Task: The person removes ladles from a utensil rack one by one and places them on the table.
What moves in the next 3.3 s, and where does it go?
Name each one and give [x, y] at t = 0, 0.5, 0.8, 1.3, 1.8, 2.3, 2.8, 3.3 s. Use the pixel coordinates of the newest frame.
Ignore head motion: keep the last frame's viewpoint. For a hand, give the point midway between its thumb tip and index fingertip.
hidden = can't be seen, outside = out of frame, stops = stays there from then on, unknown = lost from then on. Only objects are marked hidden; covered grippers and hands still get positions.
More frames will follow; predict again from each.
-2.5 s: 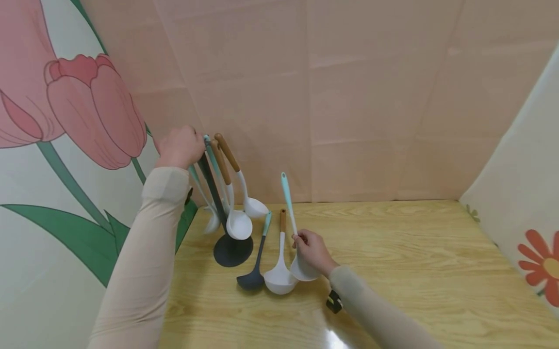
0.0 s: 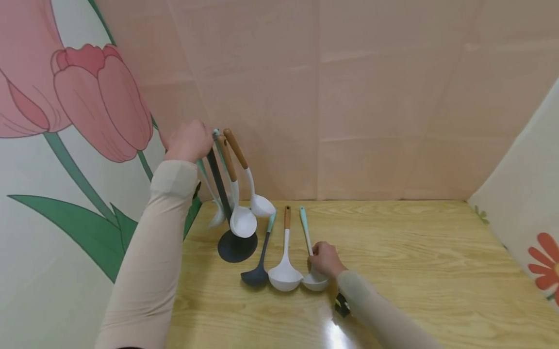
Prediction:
right hand: [322, 258] [323, 250] [318, 246] [304, 244] [284, 238] [263, 232] [255, 220] [247, 214]

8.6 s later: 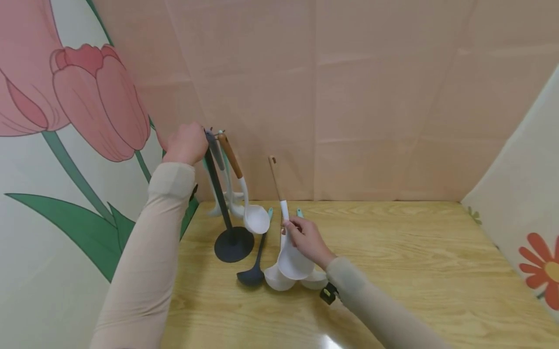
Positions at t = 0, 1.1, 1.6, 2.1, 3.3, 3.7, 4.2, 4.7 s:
large white ladle with wooden handle: [285, 213] [313, 214] [333, 210] [336, 219] [326, 243] [332, 238] [324, 235] [324, 235]
right hand: [294, 225] [328, 225] [340, 225] [345, 232] [343, 251] [347, 243] [346, 241] [324, 231]

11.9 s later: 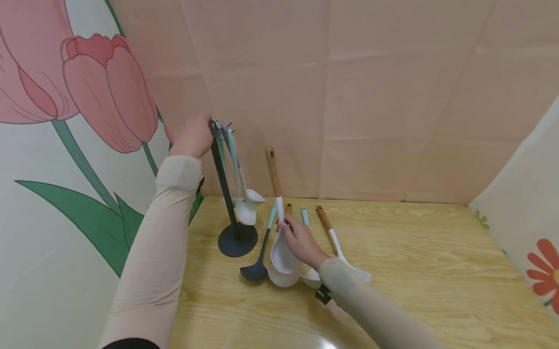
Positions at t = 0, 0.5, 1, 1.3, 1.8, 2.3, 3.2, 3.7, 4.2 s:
white ladle with wooden handle: [279, 209] [294, 209] [308, 211] [319, 211] [342, 206] [362, 206] [370, 229] [369, 242] [366, 246]
right hand: [288, 223] [301, 224] [316, 223] [327, 223] [348, 217] [369, 216] [381, 240] [379, 251] [377, 254]

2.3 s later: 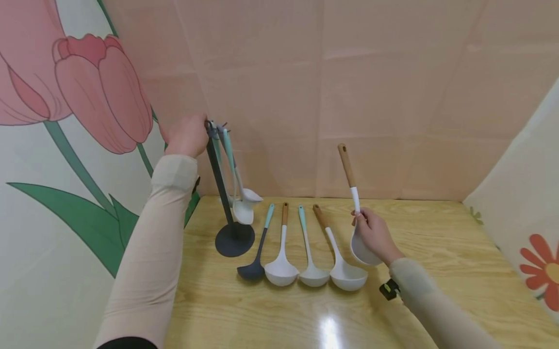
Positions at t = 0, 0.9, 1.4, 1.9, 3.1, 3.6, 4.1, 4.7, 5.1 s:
white ladle with wooden handle: [357, 204] [366, 227] [365, 240] [362, 244] stops
pale ladle with mint handle: [235, 176] [235, 176] [235, 176] [235, 176] [235, 176] [235, 176] [235, 176] [217, 187] [222, 192]
right hand: [365, 213] [377, 238] [376, 249] [374, 251] [330, 232] [286, 225] [252, 217] [235, 202] [238, 209]

